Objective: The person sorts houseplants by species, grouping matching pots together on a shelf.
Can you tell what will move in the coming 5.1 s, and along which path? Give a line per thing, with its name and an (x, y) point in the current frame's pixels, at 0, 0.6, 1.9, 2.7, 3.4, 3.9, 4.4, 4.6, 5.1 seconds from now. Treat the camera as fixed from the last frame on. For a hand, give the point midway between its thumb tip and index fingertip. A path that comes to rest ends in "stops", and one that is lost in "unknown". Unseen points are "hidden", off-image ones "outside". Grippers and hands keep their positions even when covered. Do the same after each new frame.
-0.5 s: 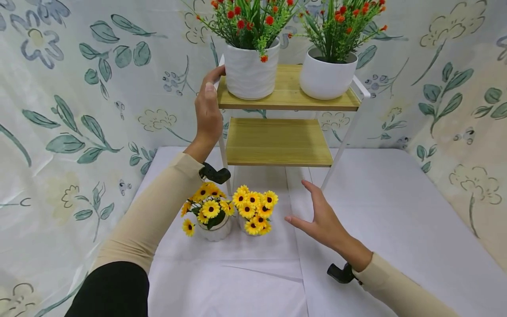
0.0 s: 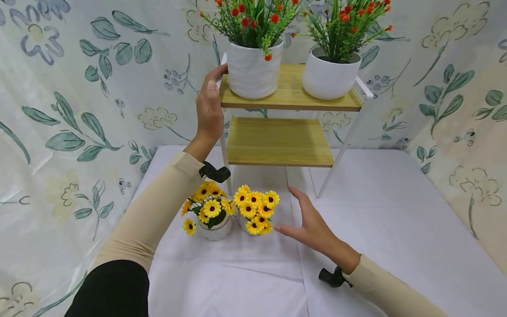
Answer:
sunflowers in white ribbed pot: (256, 214) (256, 214) (256, 214) (256, 214) (256, 214) (256, 212) (261, 211) (263, 208) (269, 196)
right hand: (286, 207) (275, 215) (261, 216) (262, 217) (261, 217) (263, 215) (266, 212) (268, 209) (272, 197)

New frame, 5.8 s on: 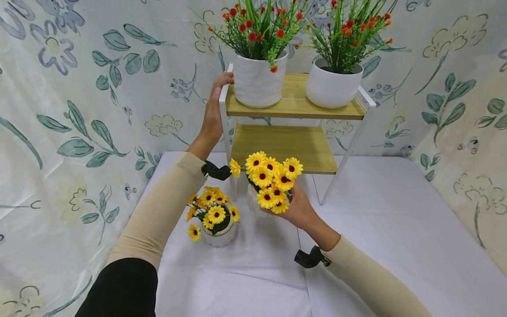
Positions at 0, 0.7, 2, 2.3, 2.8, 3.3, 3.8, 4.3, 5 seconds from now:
sunflowers in white ribbed pot: (270, 186) (268, 171) (259, 145) stops
right hand: (273, 191) (271, 178) (262, 146) (262, 144) (263, 143) (263, 143) (263, 144) (266, 146) (286, 163)

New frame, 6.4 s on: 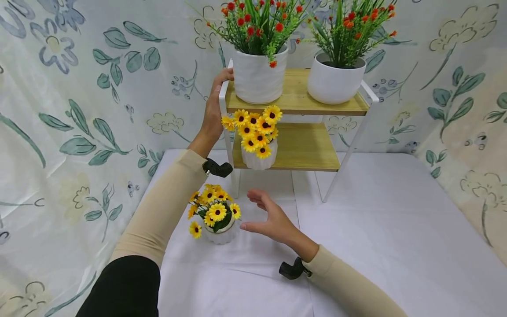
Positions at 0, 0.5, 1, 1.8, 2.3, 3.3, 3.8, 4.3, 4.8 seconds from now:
sunflowers in white wide-rimmed pot: (218, 216) (218, 216) (218, 216) (217, 215) (217, 215) (220, 217) (225, 219) (243, 215) (261, 212)
right hand: (249, 208) (236, 215) (230, 217) (225, 219) (225, 221) (226, 223) (232, 223) (247, 219) (264, 218)

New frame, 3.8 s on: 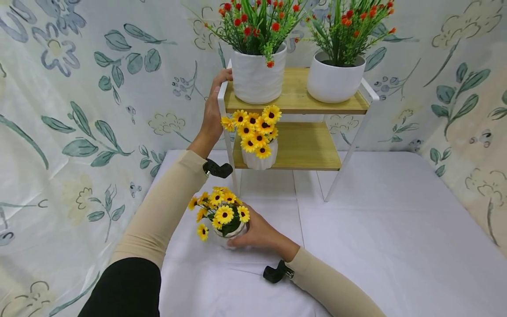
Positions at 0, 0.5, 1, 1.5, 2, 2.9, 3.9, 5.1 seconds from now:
sunflowers in white wide-rimmed pot: (226, 219) (243, 215) (261, 212) (281, 198) (308, 178) (316, 153) (315, 144) hidden
right hand: (233, 223) (248, 219) (264, 218) (285, 206) (310, 189) (320, 159) (316, 146) unknown

